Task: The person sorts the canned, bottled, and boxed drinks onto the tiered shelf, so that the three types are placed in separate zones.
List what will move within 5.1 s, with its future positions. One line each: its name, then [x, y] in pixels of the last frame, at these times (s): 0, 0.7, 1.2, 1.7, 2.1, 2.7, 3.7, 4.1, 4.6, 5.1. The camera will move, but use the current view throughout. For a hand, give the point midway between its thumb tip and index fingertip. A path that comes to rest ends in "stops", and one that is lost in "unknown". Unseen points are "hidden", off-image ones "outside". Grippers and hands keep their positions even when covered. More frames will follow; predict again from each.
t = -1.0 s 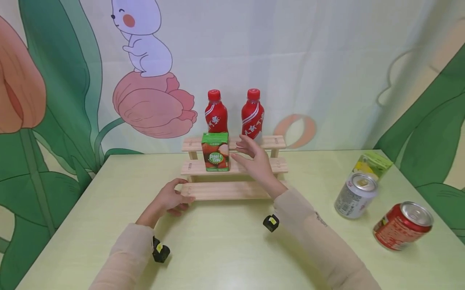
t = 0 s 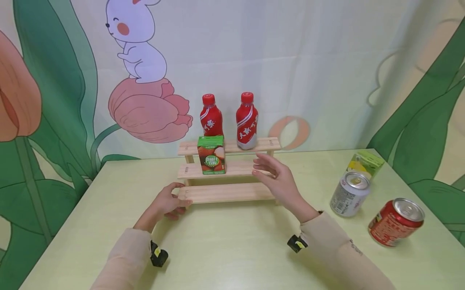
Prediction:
yellow and light green drink carton: [364, 165] [364, 165] [364, 165] [364, 165] [364, 165] [364, 165] [358, 164] [356, 163] [358, 159] [356, 155]
right hand: [253, 162] [278, 169] [304, 170] [334, 163] [351, 154] [366, 146] [357, 158] [355, 156] [360, 151] [357, 146]

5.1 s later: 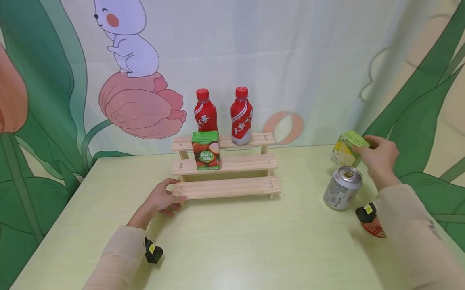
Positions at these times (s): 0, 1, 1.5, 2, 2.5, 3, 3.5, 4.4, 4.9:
yellow and light green drink carton: [349, 149] [332, 147] [321, 149] [303, 151] [284, 148] [267, 146] [255, 145] [245, 148] [243, 149]
right hand: [349, 141] [336, 138] [325, 139] [307, 141] [289, 137] [273, 135] [259, 134] [250, 134] [250, 134]

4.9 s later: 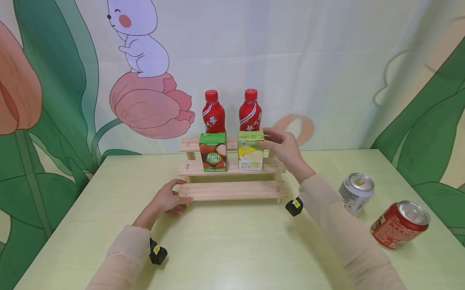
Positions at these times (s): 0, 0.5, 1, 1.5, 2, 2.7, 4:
right hand: [258, 137] [268, 144] [276, 152] [288, 163] [301, 172] [331, 178] [344, 179]

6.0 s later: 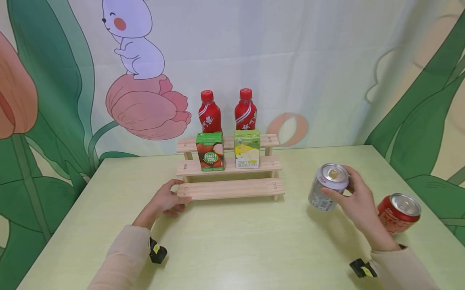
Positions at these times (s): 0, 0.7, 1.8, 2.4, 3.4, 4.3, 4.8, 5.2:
silver drink can: [328, 187] [306, 185] [272, 178] [251, 175] [216, 175] [209, 177] stops
right hand: [324, 173] [303, 174] [270, 167] [249, 163] [215, 164] [209, 166] [211, 167] [213, 167]

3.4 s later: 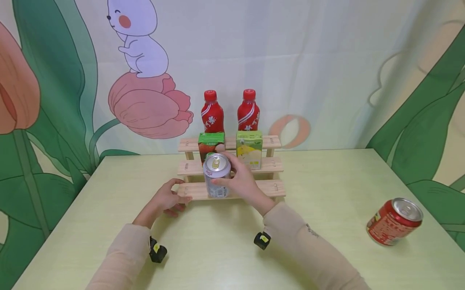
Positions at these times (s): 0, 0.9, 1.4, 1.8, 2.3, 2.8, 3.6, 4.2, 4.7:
right hand: [217, 164] [210, 166] [212, 167] [215, 167] [224, 168] [234, 173] [256, 185] [274, 189] [295, 191]

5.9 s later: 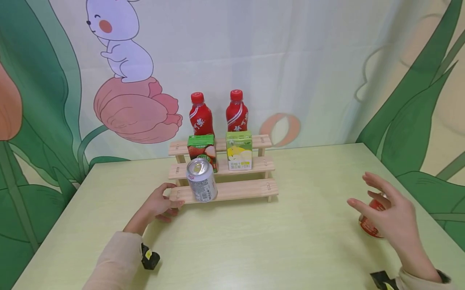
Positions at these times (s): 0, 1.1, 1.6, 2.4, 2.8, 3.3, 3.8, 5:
red drink can: [374, 218] [374, 218] [383, 214] [378, 211] [372, 205] [360, 198] [337, 191] [291, 173]
right hand: [347, 183] [384, 196] [382, 199] [377, 196] [367, 192] [357, 185] [338, 178] [293, 162]

